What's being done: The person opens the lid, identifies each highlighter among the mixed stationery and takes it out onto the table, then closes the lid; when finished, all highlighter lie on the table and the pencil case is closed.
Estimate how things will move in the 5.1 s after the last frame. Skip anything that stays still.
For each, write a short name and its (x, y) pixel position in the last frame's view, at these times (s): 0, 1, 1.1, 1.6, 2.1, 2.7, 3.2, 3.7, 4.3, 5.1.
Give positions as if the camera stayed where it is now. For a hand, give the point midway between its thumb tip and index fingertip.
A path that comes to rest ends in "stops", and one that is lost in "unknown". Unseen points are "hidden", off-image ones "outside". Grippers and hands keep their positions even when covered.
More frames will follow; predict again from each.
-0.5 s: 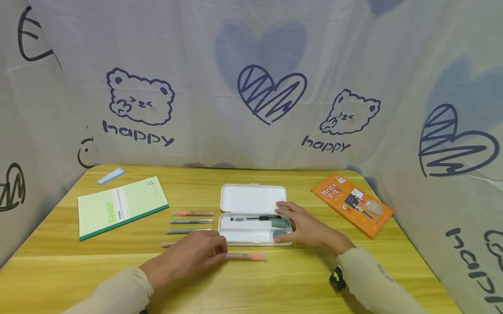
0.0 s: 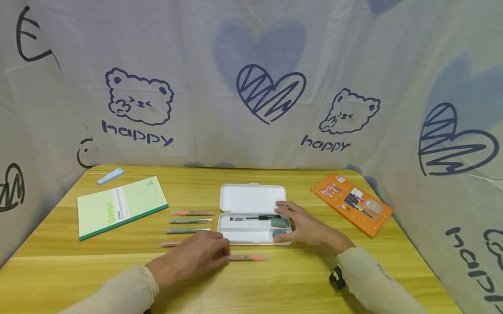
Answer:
left hand: (228, 253) (227, 250) (226, 244) (223, 224) (225, 224) (226, 219) (228, 220) (231, 217) (229, 205) (234, 222)

